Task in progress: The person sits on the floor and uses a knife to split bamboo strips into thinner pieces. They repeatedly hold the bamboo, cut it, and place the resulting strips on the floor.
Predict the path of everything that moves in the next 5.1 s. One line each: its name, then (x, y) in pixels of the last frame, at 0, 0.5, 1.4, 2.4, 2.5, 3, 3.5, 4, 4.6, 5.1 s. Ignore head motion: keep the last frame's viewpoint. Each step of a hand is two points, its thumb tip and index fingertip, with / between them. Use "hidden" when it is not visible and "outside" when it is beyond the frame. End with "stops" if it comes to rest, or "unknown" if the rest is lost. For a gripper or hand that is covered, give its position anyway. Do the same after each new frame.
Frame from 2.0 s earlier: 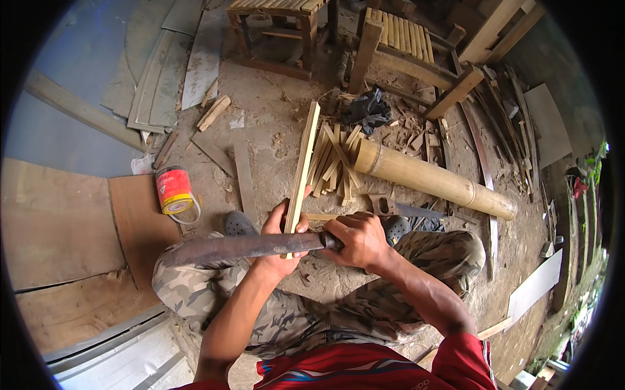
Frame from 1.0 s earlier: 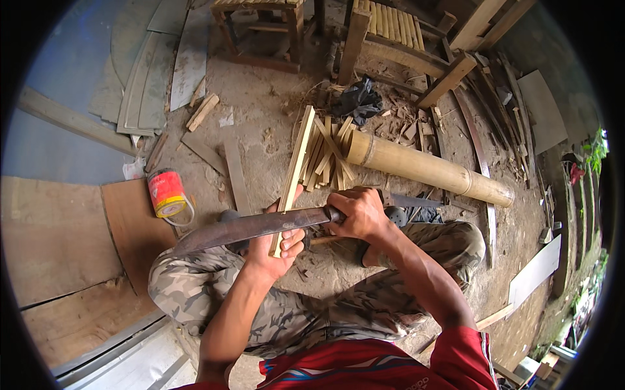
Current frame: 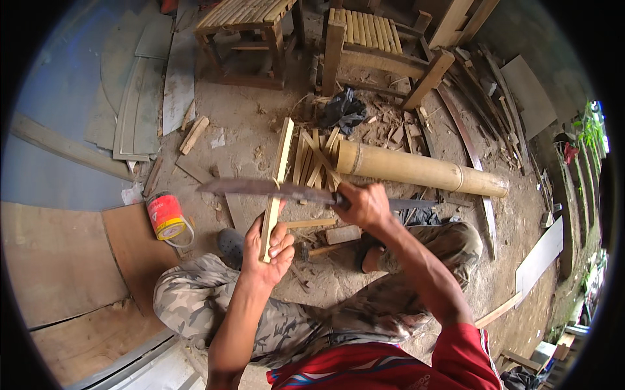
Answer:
machete with dark handle: (277, 189) (286, 182) (300, 171) (318, 151) (319, 148) (354, 123) (272, 213) (272, 221) (309, 161) (304, 170)
pale bamboo strip: (276, 187) (283, 190) (296, 187) (305, 191) (310, 189) (297, 183) (283, 184) (293, 183) (301, 187) (302, 182)
left hand: (265, 215)/(284, 199) (278, 221)/(291, 204) (298, 236)/(301, 218) (303, 235)/(307, 217) (306, 236)/(310, 217) (294, 238)/(301, 218) (273, 213)/(294, 212) (278, 217)/(299, 213) (279, 219)/(299, 217) (284, 218)/(305, 217)
right hand: (338, 201)/(344, 201) (345, 198)/(352, 183) (348, 190)/(353, 185) (359, 176)/(367, 176) (362, 173)/(370, 170) (380, 168)/(387, 169) (333, 227)/(338, 213) (337, 219)/(346, 211) (354, 186)/(360, 183) (357, 190)/(363, 186)

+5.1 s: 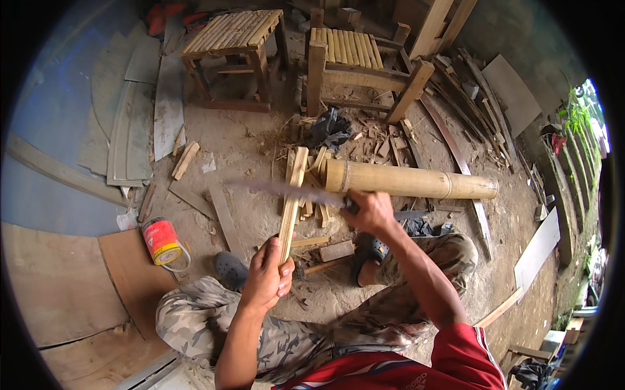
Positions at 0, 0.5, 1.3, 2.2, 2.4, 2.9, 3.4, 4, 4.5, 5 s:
machete with dark handle: (293, 192) (287, 226) (327, 145) (285, 222) (297, 197) (328, 160) (303, 182) (274, 231) (260, 238) (285, 193)
left hand: (276, 240)/(296, 238) (276, 242)/(293, 243) (274, 242)/(291, 241) (282, 250)/(294, 247) (284, 251)/(296, 249) (278, 251)/(291, 249) (281, 248)/(291, 240) (290, 251)/(294, 246) (285, 251)/(290, 246) (287, 257)/(293, 249)
right hand: (346, 208)/(351, 203) (349, 205)/(352, 201) (363, 197)/(368, 197) (346, 209)/(351, 207) (345, 211)/(350, 207) (363, 192)/(366, 192) (352, 215)/(358, 211) (333, 229)/(336, 220) (324, 234)/(329, 231) (338, 212)/(342, 213)

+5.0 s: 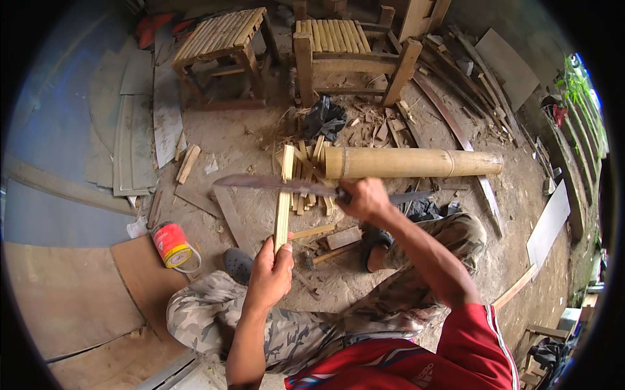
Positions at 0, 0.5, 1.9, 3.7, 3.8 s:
machete with dark handle: (283, 184) (299, 173) (266, 236) (279, 220) (289, 201)
pale bamboo strip: (283, 200) (280, 187) (288, 192) (292, 203) (294, 205)
right hand: (337, 198)/(342, 199) (345, 194)/(351, 191) (333, 225)/(335, 215) (338, 212)/(340, 209) (343, 202)/(345, 200)

